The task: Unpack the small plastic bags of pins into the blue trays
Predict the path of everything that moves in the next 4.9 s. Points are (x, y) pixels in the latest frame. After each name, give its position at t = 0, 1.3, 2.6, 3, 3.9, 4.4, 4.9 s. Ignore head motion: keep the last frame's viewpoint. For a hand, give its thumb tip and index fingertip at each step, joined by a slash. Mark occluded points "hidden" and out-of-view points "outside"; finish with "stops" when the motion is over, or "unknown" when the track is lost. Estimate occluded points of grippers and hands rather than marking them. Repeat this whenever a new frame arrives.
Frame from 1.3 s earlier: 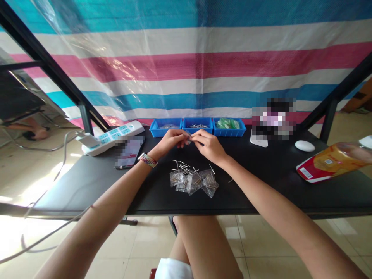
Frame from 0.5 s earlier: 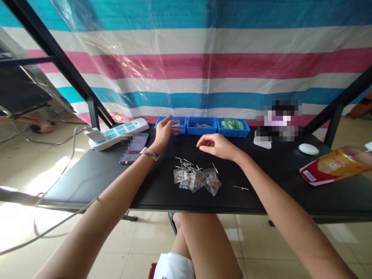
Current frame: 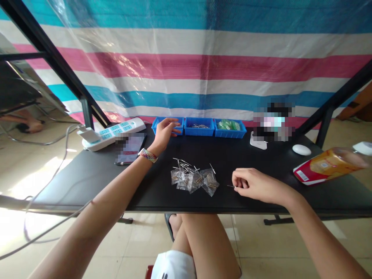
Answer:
thin metal pin: (232, 186) (194, 139) (195, 139) (195, 139) hidden hidden hidden
thin metal pin: hidden hidden hidden hidden hidden (192, 160) (192, 145)
left hand: (177, 124)/(178, 122) (195, 143)/(191, 146) (194, 144)/(189, 145) (194, 145)/(189, 143) (189, 139)/(187, 141) (189, 140)/(188, 141) (191, 139)/(189, 144)
right hand: (237, 189)/(238, 190) (196, 142)/(197, 142) (198, 142)/(201, 141) (199, 143)/(202, 142) (189, 158)/(185, 160) (195, 157)/(190, 159) (193, 146)/(194, 146)

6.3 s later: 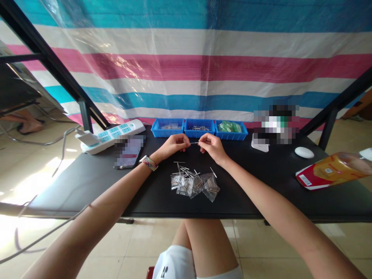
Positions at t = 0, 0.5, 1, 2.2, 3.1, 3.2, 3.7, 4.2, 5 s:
thin metal pin: (179, 162) (179, 162) (179, 162) (195, 144) (194, 141) (194, 140) (197, 136) hidden hidden
right hand: (197, 143)/(201, 143) (201, 136)/(200, 133) (184, 162)/(183, 163) (195, 139)/(197, 143) (197, 140)/(200, 139) (198, 139)/(200, 140) (200, 137)/(203, 137) (203, 145)/(198, 146) (187, 160)/(185, 162)

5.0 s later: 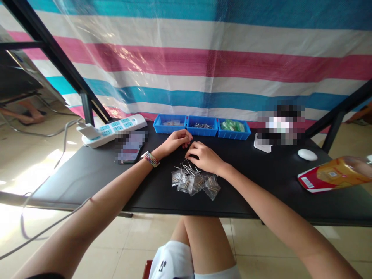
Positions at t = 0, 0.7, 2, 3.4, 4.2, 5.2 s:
small clear bag of pins: (177, 177) (177, 177) (177, 177) (177, 177) (196, 142) (193, 140)
thin metal pin: (185, 160) (194, 140) (196, 139) hidden hidden hidden
right hand: (189, 157)/(186, 160) (197, 144)/(197, 142) (199, 140)/(202, 139) (184, 173)/(182, 168) (197, 139)/(197, 141) (200, 143)/(195, 142)

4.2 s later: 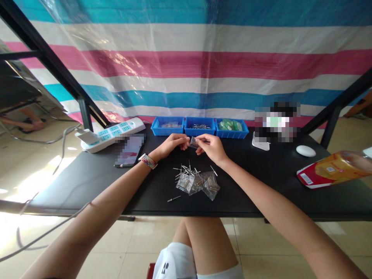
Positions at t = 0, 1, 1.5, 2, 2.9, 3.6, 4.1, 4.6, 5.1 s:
small clear bag of pins: (194, 143) (191, 141) (172, 124) hidden hidden hidden hidden hidden hidden
thin metal pin: (174, 198) (174, 198) (186, 208) (189, 179) (192, 144) (192, 142) (193, 142) hidden hidden
left hand: (191, 138)/(188, 146) (191, 139)/(189, 143) (171, 121)/(167, 121) (171, 125)/(168, 122) (189, 137)/(188, 144) (191, 141)/(187, 147) (191, 145)/(188, 145) stops
right hand: (194, 140)/(195, 141) (198, 143)/(192, 142) (188, 202)/(184, 206) (184, 208)/(185, 208) (195, 144)/(197, 143) (195, 144)/(196, 143) (194, 143)/(198, 143) (203, 133)/(203, 128) (191, 160)/(187, 163)

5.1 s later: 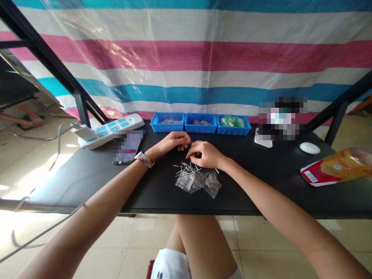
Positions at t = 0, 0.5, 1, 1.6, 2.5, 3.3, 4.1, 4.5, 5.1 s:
thin metal pin: hidden hidden hidden (191, 155) (193, 140) (194, 138) (207, 123) hidden hidden
right hand: (192, 157)/(187, 161) (191, 157)/(191, 159) (191, 161)/(188, 160) (195, 153)/(194, 156) (194, 139)/(198, 140) (197, 137)/(199, 137) (210, 124)/(212, 126) (203, 132)/(202, 132) (202, 167)/(195, 170)

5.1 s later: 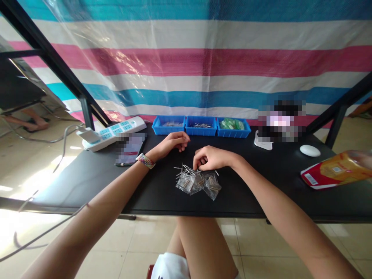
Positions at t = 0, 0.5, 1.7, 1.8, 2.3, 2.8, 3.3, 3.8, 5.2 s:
thin metal pin: (198, 170) (205, 164) (193, 139) (192, 141) (194, 139) (201, 130) hidden hidden hidden
thin metal pin: hidden hidden hidden hidden hidden hidden hidden (188, 166) (194, 141)
right hand: (202, 168)/(195, 171) (209, 162)/(206, 162) (195, 141)/(197, 138) (195, 141)/(197, 137) (197, 139)/(199, 139) (203, 133)/(205, 131) (193, 160)/(191, 160) (193, 163)/(187, 166) (196, 141)/(200, 141)

